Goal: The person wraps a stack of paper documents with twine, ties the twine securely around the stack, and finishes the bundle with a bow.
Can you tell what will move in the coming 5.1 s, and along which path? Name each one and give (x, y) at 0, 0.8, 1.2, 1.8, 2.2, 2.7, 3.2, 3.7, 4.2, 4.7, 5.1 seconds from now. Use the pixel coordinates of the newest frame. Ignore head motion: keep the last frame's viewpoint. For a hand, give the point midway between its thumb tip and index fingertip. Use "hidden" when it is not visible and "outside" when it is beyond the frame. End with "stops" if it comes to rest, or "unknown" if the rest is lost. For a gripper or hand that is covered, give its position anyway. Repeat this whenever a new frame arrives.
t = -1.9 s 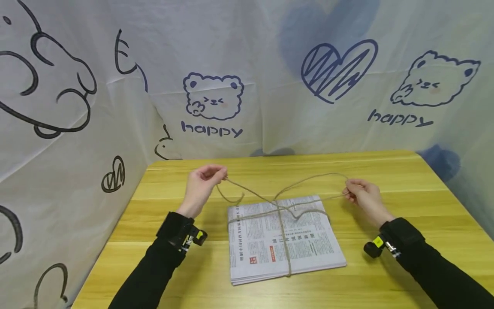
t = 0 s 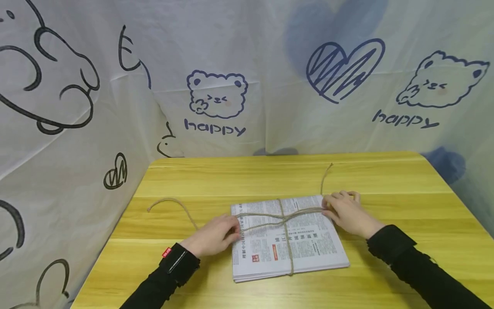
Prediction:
left hand: (238, 233) (240, 226) (236, 240) (225, 221) (221, 205) (203, 189) (175, 184) (153, 185) (174, 173) (186, 203) (182, 208)
right hand: (317, 207) (318, 219) (324, 234) (336, 211) (342, 206) (357, 202) (375, 194) (393, 190) (385, 178) (373, 184) (377, 196)

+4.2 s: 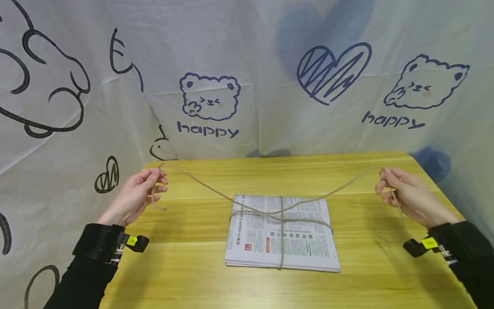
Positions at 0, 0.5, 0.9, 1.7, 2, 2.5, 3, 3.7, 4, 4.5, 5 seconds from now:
left hand: (167, 175) (180, 206) (175, 210) (184, 235) (183, 228) (174, 214) (163, 209) (179, 205) (213, 209) (215, 203) (176, 186)
right hand: (374, 177) (364, 183) (368, 194) (328, 199) (308, 208) (319, 217) (323, 207) (333, 205) (332, 206) (333, 208) (334, 210)

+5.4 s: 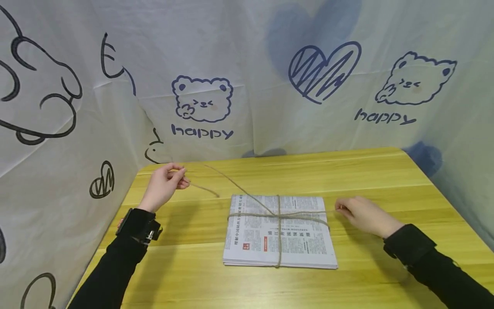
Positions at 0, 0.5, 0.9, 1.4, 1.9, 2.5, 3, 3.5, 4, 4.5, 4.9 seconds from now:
left hand: (188, 171) (214, 182) (221, 192) (226, 197) (234, 189) (233, 191) (242, 199) (261, 215) (221, 206) (229, 198) (236, 193)
right hand: (329, 209) (326, 208) (321, 208) (293, 214) (277, 215) (278, 214) (277, 210) (278, 212) (289, 228) (288, 237) (305, 243)

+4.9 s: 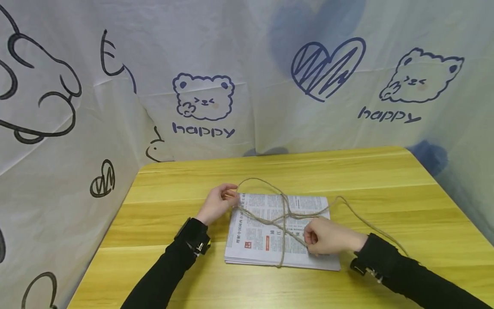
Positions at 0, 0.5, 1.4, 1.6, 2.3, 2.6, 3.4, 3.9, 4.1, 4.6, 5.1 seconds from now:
stack of folded newspapers: (281, 230) (281, 230) (281, 230) (282, 230) (283, 230) (283, 230) (283, 229) (266, 219) (266, 219) (267, 225) (272, 224)
brown twine: (285, 217) (284, 219) (282, 219) (280, 221) (277, 212) (282, 212) (281, 210) (275, 208) (272, 208) (268, 221) (263, 220)
left hand: (237, 192) (255, 200) (265, 202) (239, 198) (173, 219) (196, 216) (244, 242) (232, 211) (231, 216) (201, 222) (231, 234)
right hand: (307, 242) (335, 236) (327, 197) (317, 205) (331, 196) (327, 199) (306, 197) (302, 220) (302, 213) (311, 212) (298, 220)

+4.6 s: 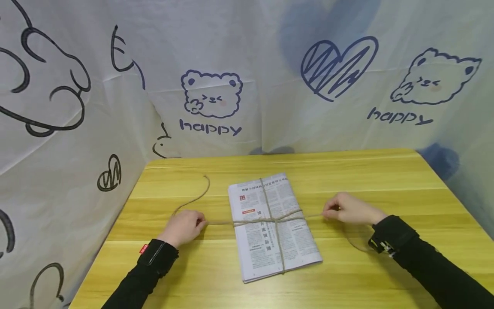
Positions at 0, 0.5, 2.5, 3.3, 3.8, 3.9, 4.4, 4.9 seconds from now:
stack of folded newspapers: (272, 225) (278, 224) (278, 224) (278, 224) (278, 224) (278, 224) (279, 224) (283, 227)
left hand: (206, 220) (236, 233) (209, 208) (223, 162) (204, 194) (211, 194) (232, 208) (243, 198)
right hand: (317, 213) (304, 221) (332, 187) (333, 155) (346, 190) (343, 191) (303, 198) (318, 200)

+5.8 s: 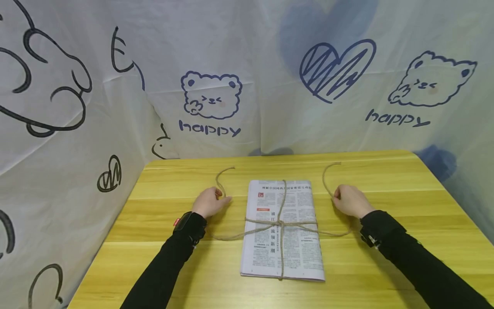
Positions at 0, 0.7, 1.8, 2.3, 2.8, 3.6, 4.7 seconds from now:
left hand: (226, 197) (209, 189) (213, 183) (256, 158) (275, 188) (276, 180) (269, 190)
right hand: (328, 196) (338, 185) (311, 193) (308, 196) (304, 197) (296, 183) (283, 187)

